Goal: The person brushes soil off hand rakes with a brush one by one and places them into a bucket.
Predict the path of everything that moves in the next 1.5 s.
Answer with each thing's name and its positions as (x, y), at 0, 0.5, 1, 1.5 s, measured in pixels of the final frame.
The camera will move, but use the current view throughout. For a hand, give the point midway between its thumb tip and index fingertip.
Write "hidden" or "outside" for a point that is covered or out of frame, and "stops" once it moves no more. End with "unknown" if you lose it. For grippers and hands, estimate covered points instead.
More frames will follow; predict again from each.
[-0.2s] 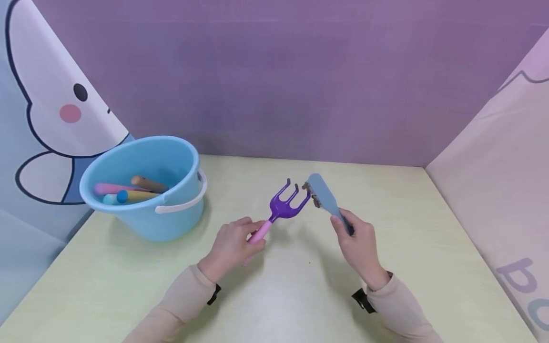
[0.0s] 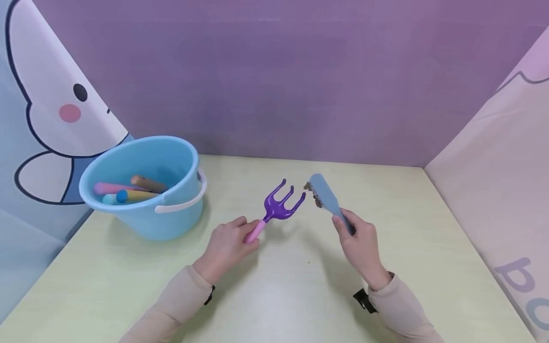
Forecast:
purple hand rake with pink handle: (267, 218) (263, 220) (240, 216) (179, 193)
left hand: (256, 233) (251, 234) (231, 232) (165, 213)

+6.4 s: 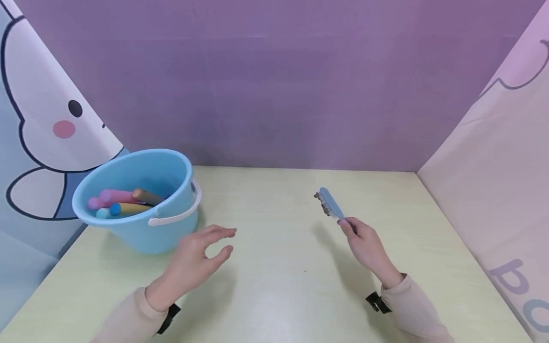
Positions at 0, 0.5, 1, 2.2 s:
blue cleaning brush: (334, 209) (336, 215) (337, 223) (336, 227)
left hand: (233, 241) (236, 254) (235, 256) (235, 264)

